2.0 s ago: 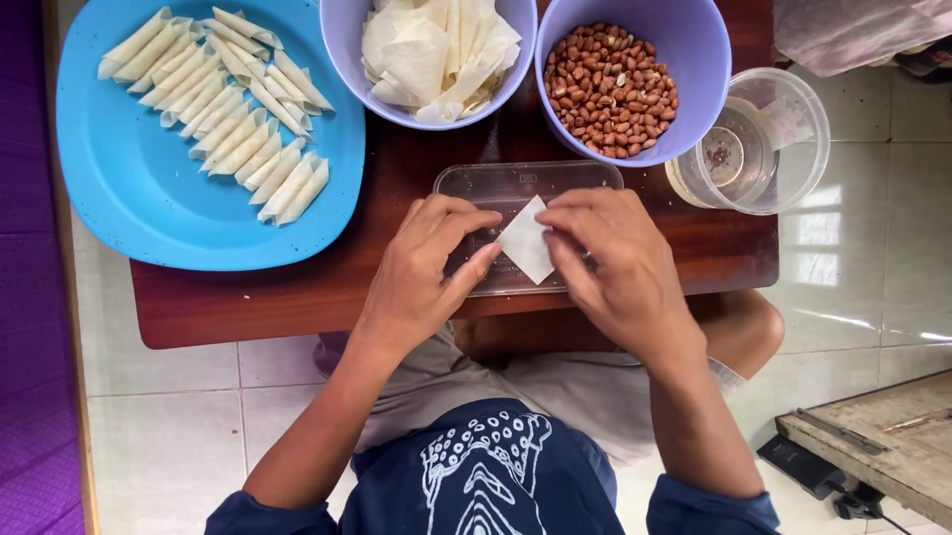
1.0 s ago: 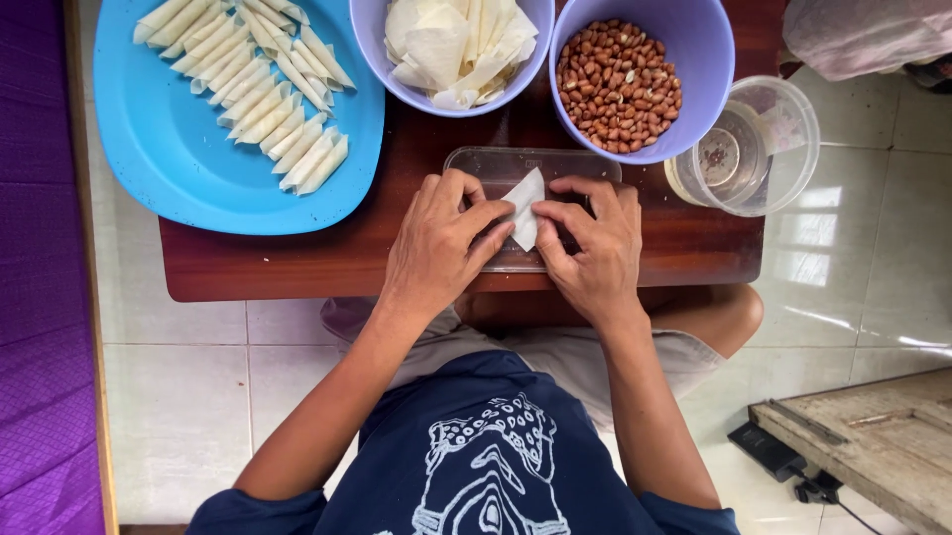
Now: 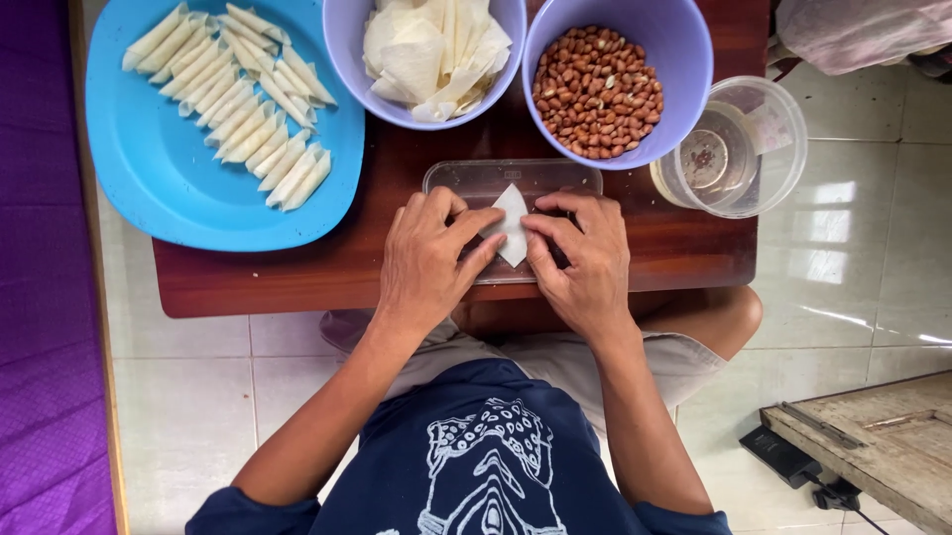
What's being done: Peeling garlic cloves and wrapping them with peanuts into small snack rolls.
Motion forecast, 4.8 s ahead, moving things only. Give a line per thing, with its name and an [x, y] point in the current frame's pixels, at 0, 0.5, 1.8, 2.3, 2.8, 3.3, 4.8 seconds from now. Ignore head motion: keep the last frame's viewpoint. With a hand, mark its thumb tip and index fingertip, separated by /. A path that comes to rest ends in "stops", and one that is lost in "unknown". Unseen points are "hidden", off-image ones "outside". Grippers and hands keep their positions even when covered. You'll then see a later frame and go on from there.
left hand: [500, 237]/[497, 218] [564, 165]/[563, 125] [567, 159]/[556, 141] stops
right hand: [527, 227]/[522, 222] [571, 141]/[572, 53] [640, 75]/[617, 47] [594, 121]/[575, 72] [663, 64]/[629, 61] [619, 66]/[609, 48] [639, 77]/[621, 58]

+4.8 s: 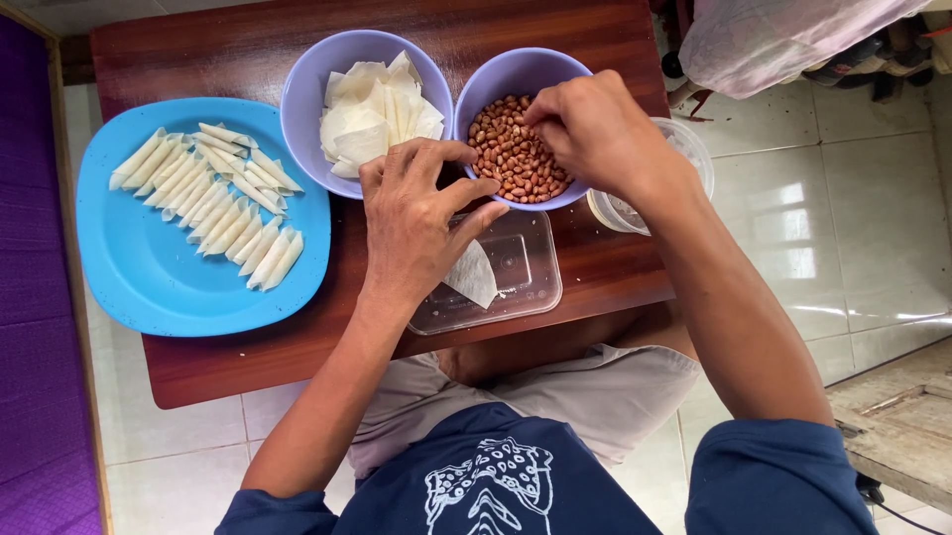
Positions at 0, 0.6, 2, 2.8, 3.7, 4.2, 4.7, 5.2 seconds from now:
pinch of peanuts: hidden [519, 134] [474, 292] [472, 295] hidden hidden hidden hidden
left hand: [504, 204]/[491, 187] [505, 205]/[490, 190] [471, 292]/[467, 290] [472, 298]/[467, 292] [474, 290]/[468, 290] [473, 293]/[470, 286] stops
right hand: [549, 125]/[532, 113] [537, 136]/[520, 125] [478, 292]/[472, 289] [479, 291]/[473, 287] [482, 292]/[479, 290] [477, 295]/[472, 291] [471, 291]/[468, 288] [470, 288]/[469, 288]

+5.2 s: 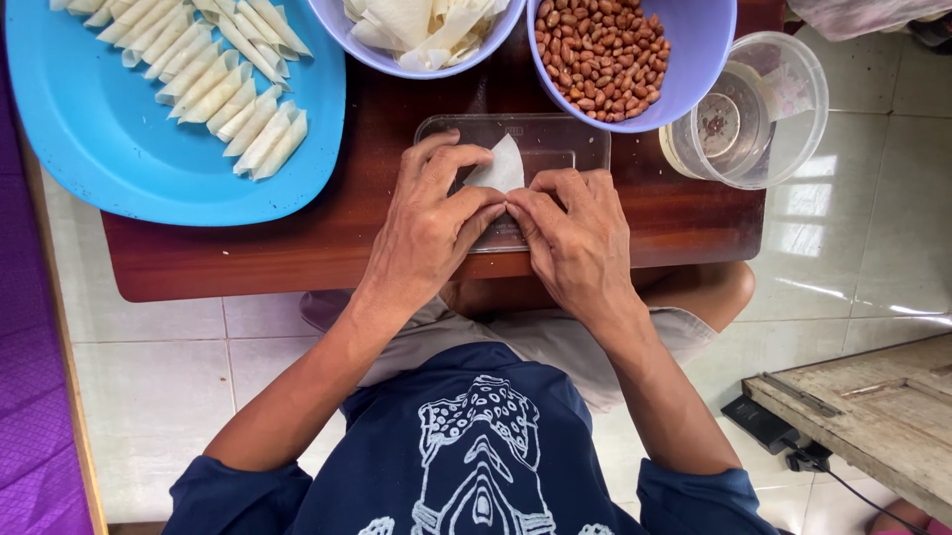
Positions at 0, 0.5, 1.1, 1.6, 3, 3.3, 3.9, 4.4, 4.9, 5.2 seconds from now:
thin white pastry wrapper: [501, 168] [501, 169] [508, 168] [506, 164] [516, 159] [522, 161] [529, 161] [529, 159] [518, 171] [525, 193]
left hand: [506, 201]/[501, 198] [504, 201]/[495, 197] [505, 199]/[500, 193] [501, 194]/[496, 189] [508, 177]/[502, 175] [508, 173]/[506, 171] [509, 167]/[511, 159] [512, 168]/[516, 158] [474, 164]/[493, 134] [512, 209]/[529, 184]
right hand: [511, 198]/[509, 198] [512, 203]/[510, 202] [519, 196]/[515, 196] [513, 195]/[513, 194] [517, 181]/[521, 176] [518, 177]/[528, 177] [525, 175]/[525, 173] [527, 169]/[525, 165] [538, 180]/[527, 178] [539, 191]/[516, 222]

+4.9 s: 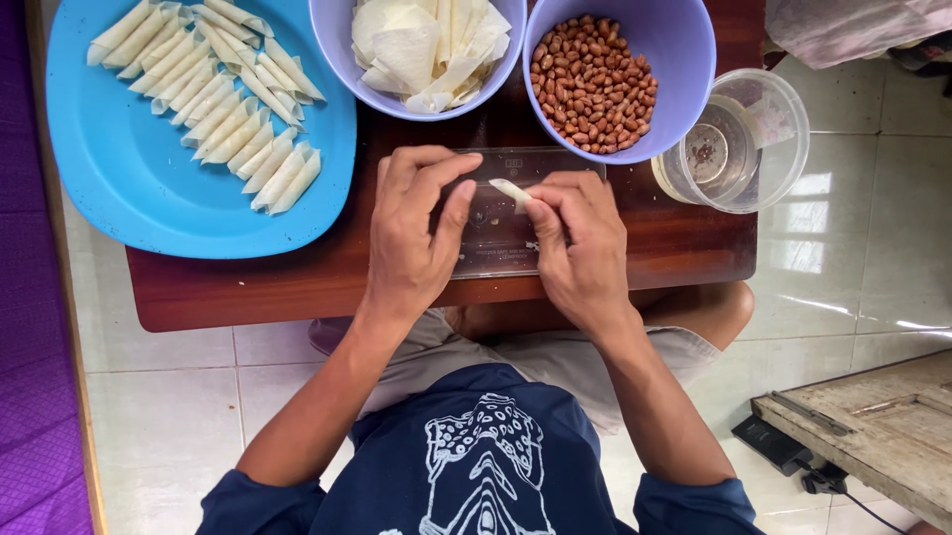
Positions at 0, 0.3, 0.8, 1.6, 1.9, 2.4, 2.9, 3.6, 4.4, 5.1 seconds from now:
thin white pastry wrapper: [512, 192] [518, 211] [508, 216] [495, 224] [500, 228] [524, 232] [547, 196] [542, 194] [546, 199] [531, 205]
left hand: [470, 185]/[486, 158] [506, 227]/[522, 203] [511, 225]/[509, 213] [519, 253]/[507, 205] [511, 246]/[516, 237] [505, 223]/[509, 208] [505, 206]/[508, 197] [530, 214]/[514, 176] [526, 222]/[530, 235] [536, 226]/[537, 202]
right hand: [530, 199]/[520, 198] [532, 210]/[511, 239] [522, 212]/[506, 233] [504, 256]/[490, 243] [496, 244]/[491, 255] [513, 230]/[514, 224] [550, 211]/[526, 209] [544, 210]/[517, 203] [540, 216]/[519, 204] [518, 235]/[512, 241]

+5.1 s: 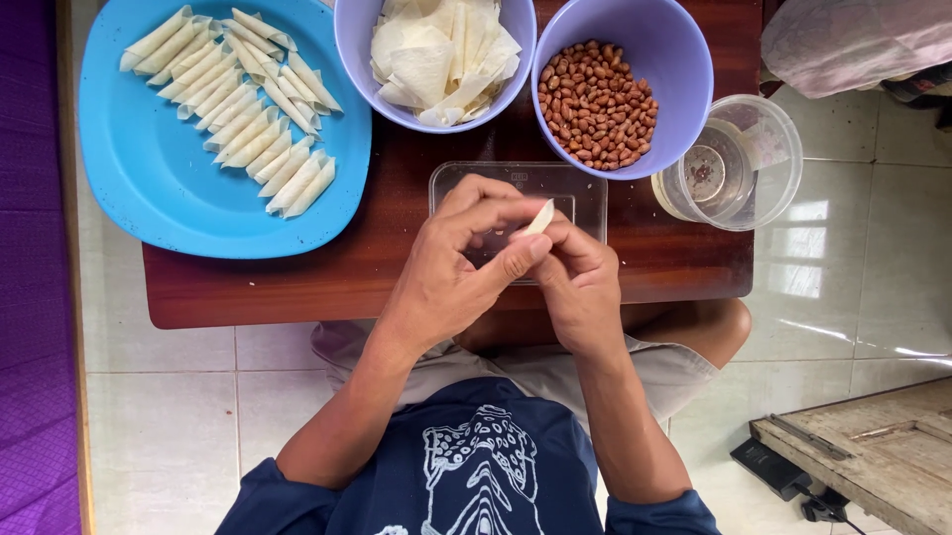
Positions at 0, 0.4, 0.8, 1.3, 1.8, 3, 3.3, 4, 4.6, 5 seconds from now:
thin white pastry wrapper: [537, 221] [527, 238] [530, 245] [487, 262] [341, 265] [98, 117] [98, 116] [95, 114] [56, 130] [158, 226]
left hand: [543, 240]/[544, 218] [548, 259]/[546, 235] [540, 265]/[539, 249] [484, 246]/[486, 240] [361, 248]/[361, 245] [151, 143]/[160, 131] [144, 147]/[154, 131] [140, 147]/[154, 130] [102, 155]/[87, 117] [187, 221]/[178, 211]
right hand: [524, 249]/[517, 256] [508, 267]/[512, 273] [513, 274]/[514, 273] [488, 275]/[481, 272] [371, 270]/[364, 258] [165, 119]/[190, 125] [163, 117]/[183, 118] [159, 118]/[178, 115] [138, 133]/[160, 130] [231, 203]/[238, 189]

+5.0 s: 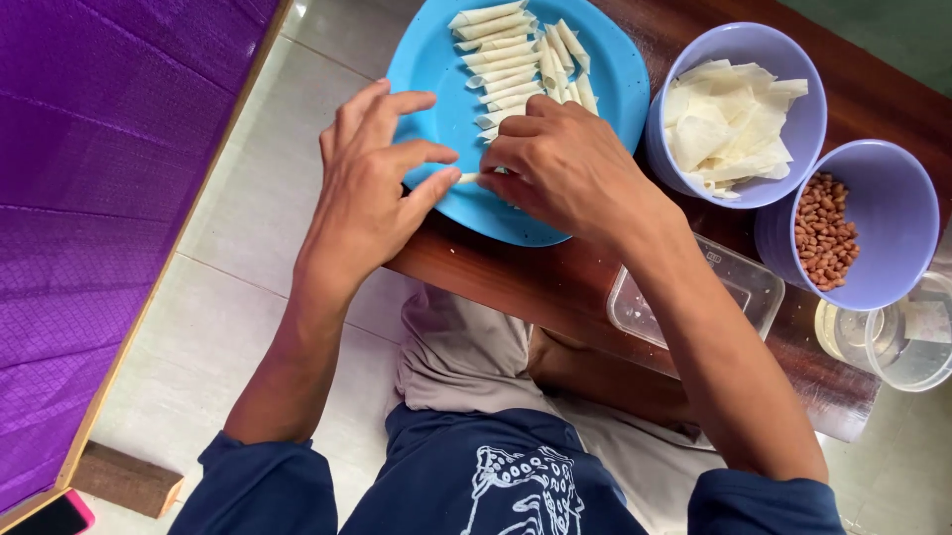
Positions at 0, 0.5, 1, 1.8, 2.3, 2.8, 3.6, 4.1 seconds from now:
thin white pastry wrapper: [470, 178] [477, 187] [477, 188] [539, 185] stops
thin white pastry wrapper: hidden hidden hidden hidden hidden [810, 99] [811, 101] [819, 125]
left hand: [456, 178]/[450, 166] [469, 185]/[459, 188] [466, 179]/[458, 180] [563, 187]/[578, 171] [848, 52]/[870, 29] [818, 86]/[818, 66] [823, 85]/[794, 105] [832, 127]/[744, 144]
right hand: [490, 179]/[502, 171] [498, 182]/[506, 177] [504, 183]/[496, 172] [769, 175]/[770, 151] [742, 144]/[741, 139] [847, 109]/[844, 82] [867, 93]/[846, 102] [852, 107]/[845, 87]

